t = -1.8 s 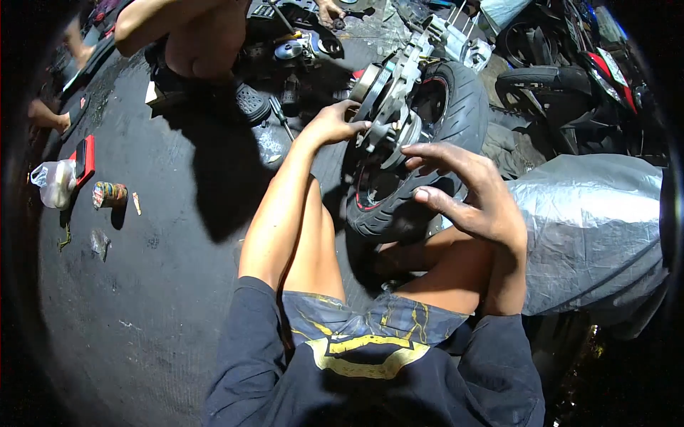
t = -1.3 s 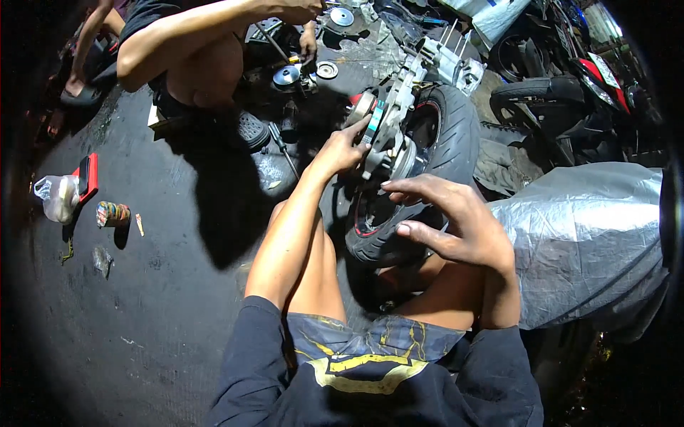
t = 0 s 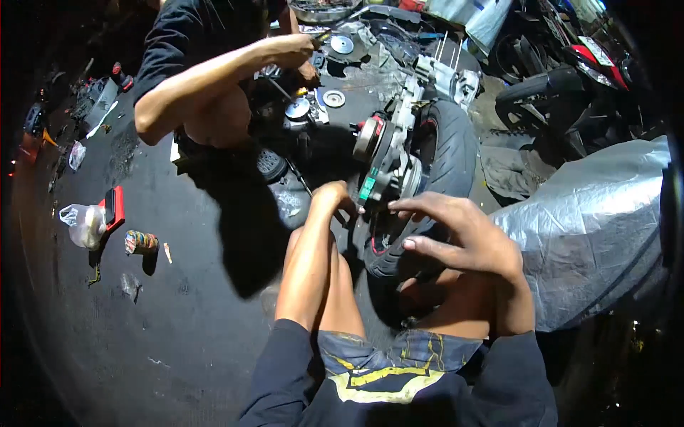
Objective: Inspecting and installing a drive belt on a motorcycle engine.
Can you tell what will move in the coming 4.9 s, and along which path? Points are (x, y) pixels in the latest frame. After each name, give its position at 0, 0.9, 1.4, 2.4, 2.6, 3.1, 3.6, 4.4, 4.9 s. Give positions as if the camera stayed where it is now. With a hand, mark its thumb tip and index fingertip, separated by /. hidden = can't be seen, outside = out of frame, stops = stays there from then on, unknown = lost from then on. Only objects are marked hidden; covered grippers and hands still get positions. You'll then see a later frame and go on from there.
black drive belt with green lettering: (373, 173) (378, 149) (366, 163) (374, 151) (368, 158) (365, 168) (372, 157) (377, 145) (377, 148)
left hand: (358, 216)/(346, 211) (362, 182)/(342, 152) (362, 195)/(345, 201) (368, 148)/(367, 146) (361, 161)/(359, 163) (336, 207)/(346, 204) (366, 163)/(358, 157) (344, 152)/(333, 147) (366, 150)/(364, 134)
right hand: (410, 246)/(395, 205) (422, 254)/(410, 209) (420, 260)/(406, 217) (419, 257)/(406, 211) (421, 259)/(405, 213) stops

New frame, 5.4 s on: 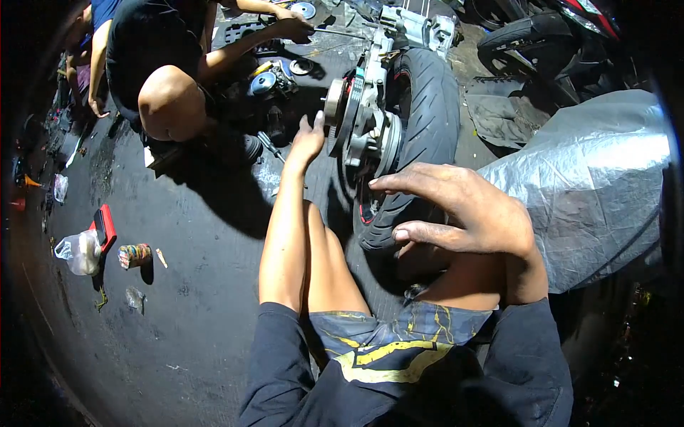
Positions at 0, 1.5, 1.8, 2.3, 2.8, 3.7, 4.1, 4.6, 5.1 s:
left hand: (327, 113)/(310, 113) (351, 90)/(352, 81) (316, 186)/(320, 180) (319, 145)/(304, 137) (311, 161)/(302, 153) (313, 159)/(305, 160) (335, 163)/(323, 152) (340, 166)/(328, 151) (346, 161)/(334, 149)
right hand: (406, 236)/(380, 183) (417, 238)/(390, 182) (419, 230)/(397, 176) (410, 243)/(387, 190) (426, 237)/(402, 184) (382, 242)/(354, 194) (344, 256)/(311, 209) (359, 263)/(325, 211) (362, 264)/(325, 214)

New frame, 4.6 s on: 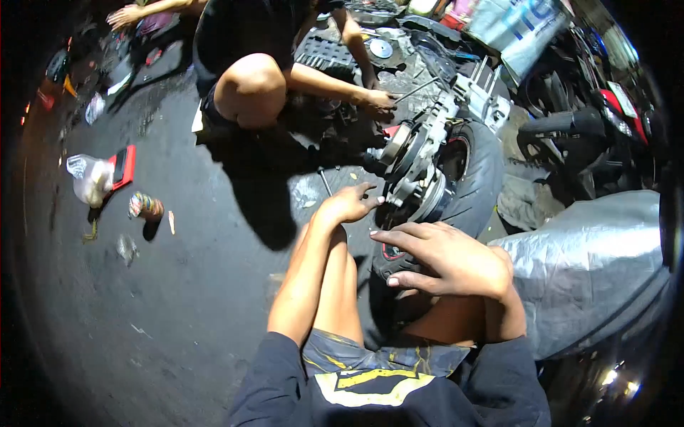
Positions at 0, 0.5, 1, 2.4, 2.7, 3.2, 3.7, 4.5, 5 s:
left hand: (382, 201)/(373, 185) (390, 199)/(379, 185) (396, 202)/(387, 186) (389, 203)/(379, 185) stops

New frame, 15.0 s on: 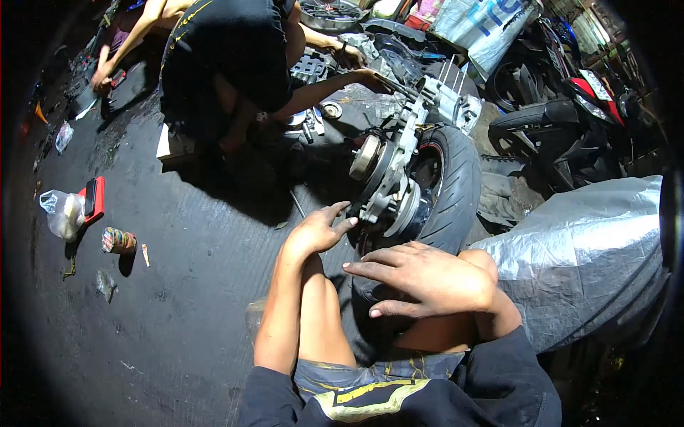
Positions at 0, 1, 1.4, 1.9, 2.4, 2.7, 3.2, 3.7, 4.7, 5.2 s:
left hand: (356, 221)/(345, 204) (356, 221)/(343, 203) (356, 221)/(344, 204) (364, 220)/(354, 201) (359, 218)/(349, 201) (358, 218)/(349, 200) (357, 217)/(346, 200) (358, 216)/(347, 201) (441, 276)/(419, 216) (442, 273)/(422, 214)
right hand: (375, 316)/(351, 265) (377, 316)/(352, 265) (376, 316)/(351, 265) (383, 313)/(355, 264) (387, 295)/(361, 255) (392, 293)/(364, 251) (392, 303)/(366, 250) (405, 305)/(380, 252) (441, 132)/(453, 121) (443, 135)/(440, 142)

